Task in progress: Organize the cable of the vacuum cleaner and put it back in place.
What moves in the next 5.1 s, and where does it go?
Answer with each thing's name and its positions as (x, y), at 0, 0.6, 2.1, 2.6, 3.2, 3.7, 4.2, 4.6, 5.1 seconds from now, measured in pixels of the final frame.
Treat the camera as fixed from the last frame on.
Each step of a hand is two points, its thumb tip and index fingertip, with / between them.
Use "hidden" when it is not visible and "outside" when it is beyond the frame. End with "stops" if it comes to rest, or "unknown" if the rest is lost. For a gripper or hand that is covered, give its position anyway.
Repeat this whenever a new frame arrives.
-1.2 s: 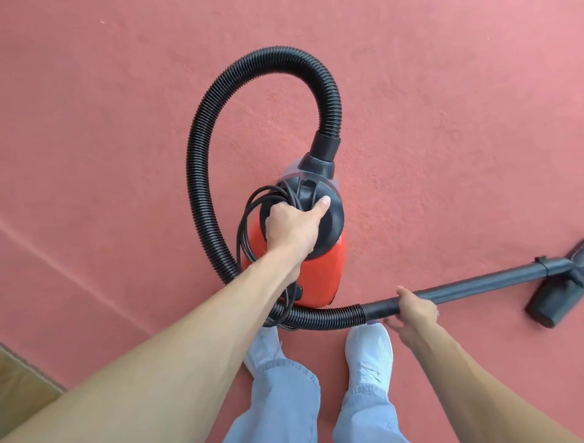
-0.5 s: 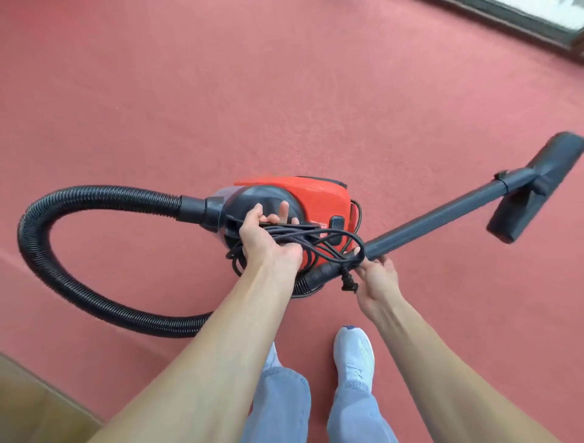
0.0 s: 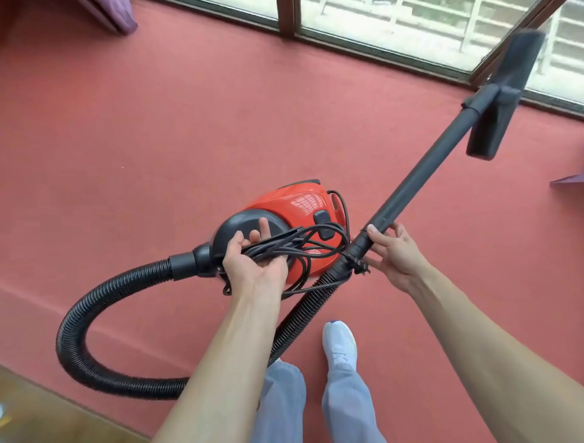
red and black vacuum cleaner with hose and cord: (276, 236) (315, 247) outside outside outside outside outside outside outside
left hand: (246, 226)/(244, 237) (285, 234)/(287, 246) outside unknown
right hand: (363, 228)/(374, 221) (377, 288)/(385, 273) outside unknown

